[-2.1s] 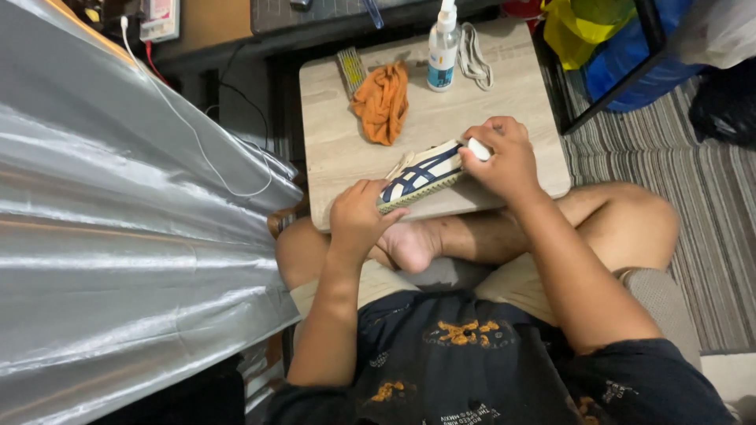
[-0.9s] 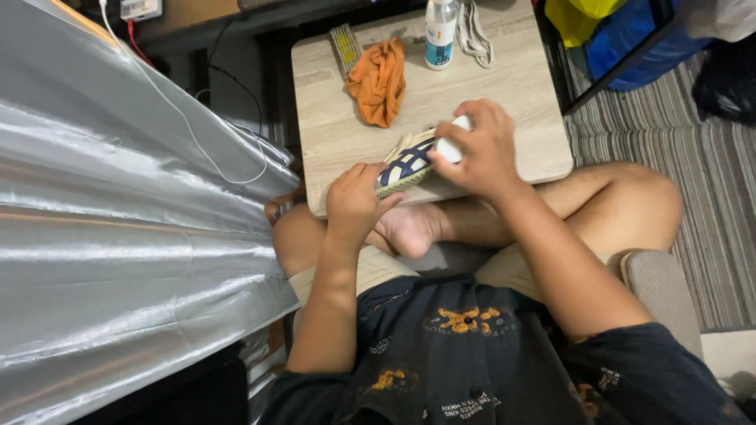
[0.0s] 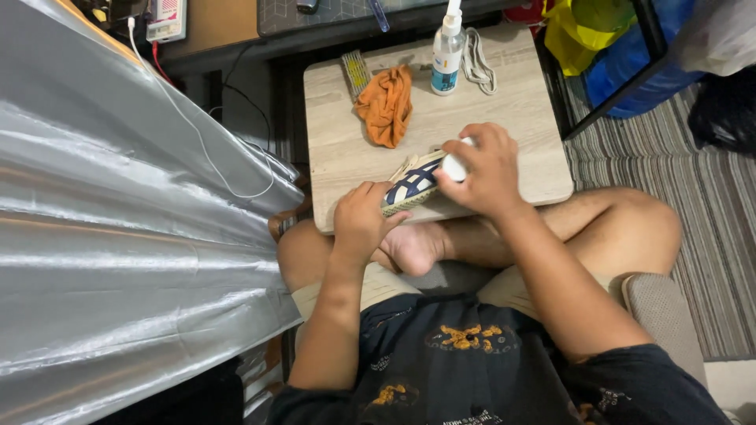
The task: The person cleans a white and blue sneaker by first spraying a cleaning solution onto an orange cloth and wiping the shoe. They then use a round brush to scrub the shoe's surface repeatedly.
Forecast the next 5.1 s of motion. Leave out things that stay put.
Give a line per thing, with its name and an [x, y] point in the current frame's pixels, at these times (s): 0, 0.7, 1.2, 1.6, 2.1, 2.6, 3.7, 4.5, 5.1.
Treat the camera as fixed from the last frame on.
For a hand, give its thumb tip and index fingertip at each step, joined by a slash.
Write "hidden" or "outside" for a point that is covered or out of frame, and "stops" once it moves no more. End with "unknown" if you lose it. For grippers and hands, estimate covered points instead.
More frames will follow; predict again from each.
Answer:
round white brush: [461, 159] [449, 160] [484, 144] [428, 168] [451, 157] [484, 141] [429, 164] [453, 151] [418, 174]
white and blue sneaker: [417, 181] [411, 183] [423, 177] [398, 192] [413, 183] [425, 178] [399, 190] [414, 183] [391, 199]
right hand: [435, 175]/[446, 151] [424, 176]/[435, 154] [459, 159]/[473, 138] [406, 188]/[413, 166] [430, 175]/[438, 151] [463, 154]/[474, 135] [408, 182]/[416, 158] [430, 169]/[439, 147] [396, 194]/[401, 170]

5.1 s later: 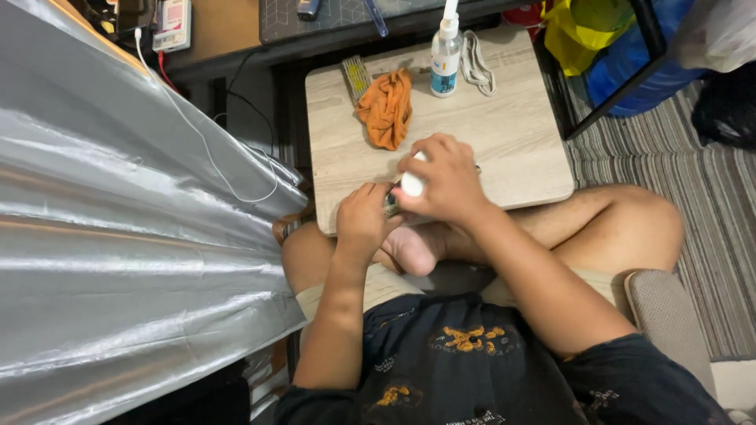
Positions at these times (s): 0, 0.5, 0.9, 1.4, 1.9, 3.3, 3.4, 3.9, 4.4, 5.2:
round white brush: [417, 176] [444, 156] [470, 146] [431, 169] [452, 161] [455, 156] [450, 160] [464, 149] [461, 150] [428, 169]
white and blue sneaker: [392, 201] [409, 187] [422, 182] [402, 193] [415, 183] [416, 183] [414, 184] [419, 181] [418, 182] [399, 194]
right hand: [396, 195]/[401, 172] [422, 172]/[430, 150] [448, 158]/[459, 137] [411, 186]/[420, 163] [431, 177]/[439, 156] [434, 178]/[443, 154] [431, 182]/[437, 156] [446, 170]/[451, 149] [441, 170]/[449, 147] [407, 188]/[413, 167]

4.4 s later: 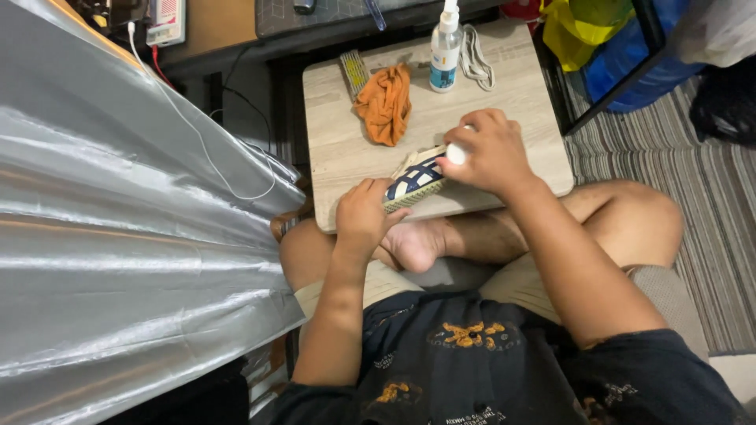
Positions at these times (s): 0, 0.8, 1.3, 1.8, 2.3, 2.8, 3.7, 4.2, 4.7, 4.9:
round white brush: [461, 146] [427, 166] [461, 142] [466, 143] [434, 161] [417, 176] [447, 153] [424, 168] [435, 159] [422, 164]
white and blue sneaker: [417, 178] [398, 191] [418, 178] [419, 178] [403, 186] [391, 196] [410, 181] [395, 191] [404, 185] [394, 192]
right hand: [441, 166]/[449, 143] [407, 185]/[412, 164] [440, 159]/[451, 139] [446, 159]/[455, 138] [413, 180]/[420, 157] [395, 195]/[401, 174] [428, 170]/[435, 148] [402, 190]/[407, 166] [413, 176]/[422, 154] [400, 182]/[407, 161]

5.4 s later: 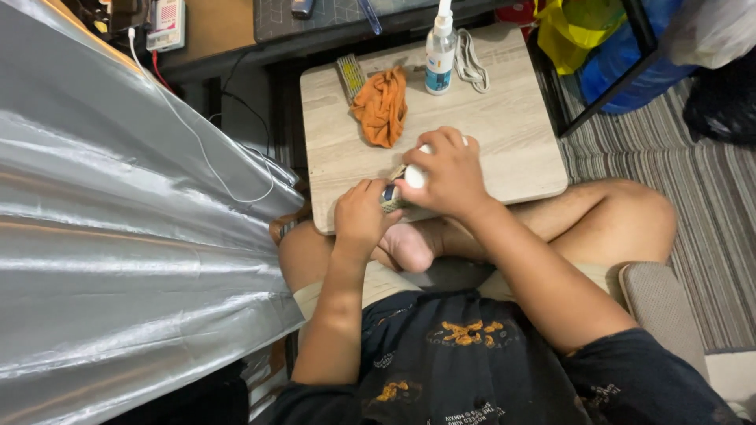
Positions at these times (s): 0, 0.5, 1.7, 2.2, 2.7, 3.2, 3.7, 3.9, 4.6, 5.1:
round white brush: [421, 168] [458, 148] [468, 147] [416, 174] [424, 168] [476, 140] [416, 177] [409, 184] [445, 154] [450, 152]
white and blue sneaker: [392, 194] [415, 179] [419, 178] [388, 195] [392, 193] [420, 177] [388, 197] [389, 196] [407, 183] [409, 182]
right hand: [398, 185]/[408, 165] [438, 162]/[448, 143] [446, 160]/[457, 140] [392, 192]/[402, 170] [402, 182]/[412, 162] [452, 151]/[466, 136] [393, 191]/[403, 171] [384, 199]/[395, 178] [424, 168]/[434, 147] [430, 165]/[440, 144]

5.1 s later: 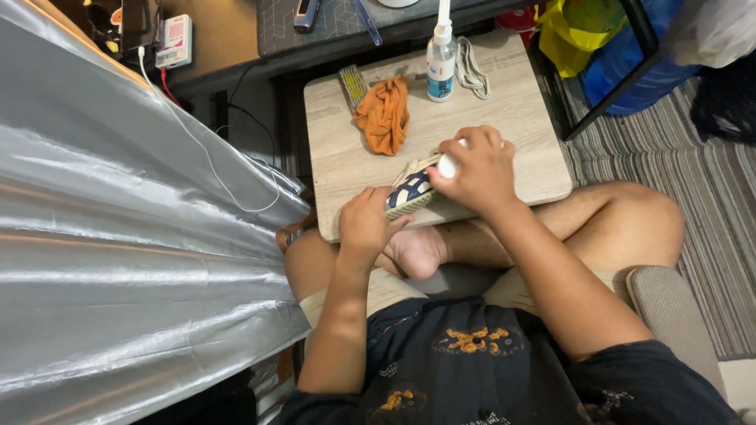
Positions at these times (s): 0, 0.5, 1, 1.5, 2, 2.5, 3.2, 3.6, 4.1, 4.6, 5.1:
round white brush: [452, 159] [432, 172] [446, 164] [477, 145] [413, 189] [427, 177] [466, 142] [412, 178] [437, 163] [466, 146] [420, 174]
white and blue sneaker: [412, 189] [401, 196] [408, 191] [423, 181] [391, 202] [400, 197] [421, 185] [390, 205] [404, 194] [420, 184] [395, 201]
right hand: [432, 172]/[442, 151] [412, 188]/[421, 165] [424, 177]/[434, 157] [457, 156]/[470, 138] [390, 205]/[399, 184] [406, 192]/[416, 171] [447, 152]/[459, 135] [390, 189]/[399, 173] [417, 179]/[426, 158] [446, 159]/[456, 140] [400, 192]/[406, 171]

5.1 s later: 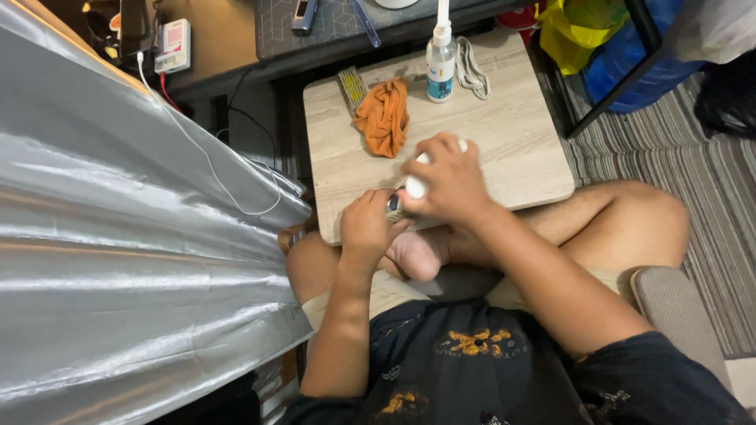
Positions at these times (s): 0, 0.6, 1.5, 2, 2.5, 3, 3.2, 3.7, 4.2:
round white brush: [421, 177] [409, 185] [453, 157] [417, 180] [428, 173] [463, 151] [425, 174] [472, 146] [430, 169]
white and blue sneaker: [396, 203] [391, 201] [415, 191] [391, 206] [399, 199] [419, 188] [397, 201] [423, 185] [401, 197]
right hand: [400, 196]/[406, 174] [383, 202]/[393, 183] [434, 172]/[441, 150] [396, 198]/[402, 178] [406, 190]/[416, 170] [441, 165]/[452, 147] [402, 190]/[411, 169] [449, 161]/[461, 145] [411, 184]/[420, 164]

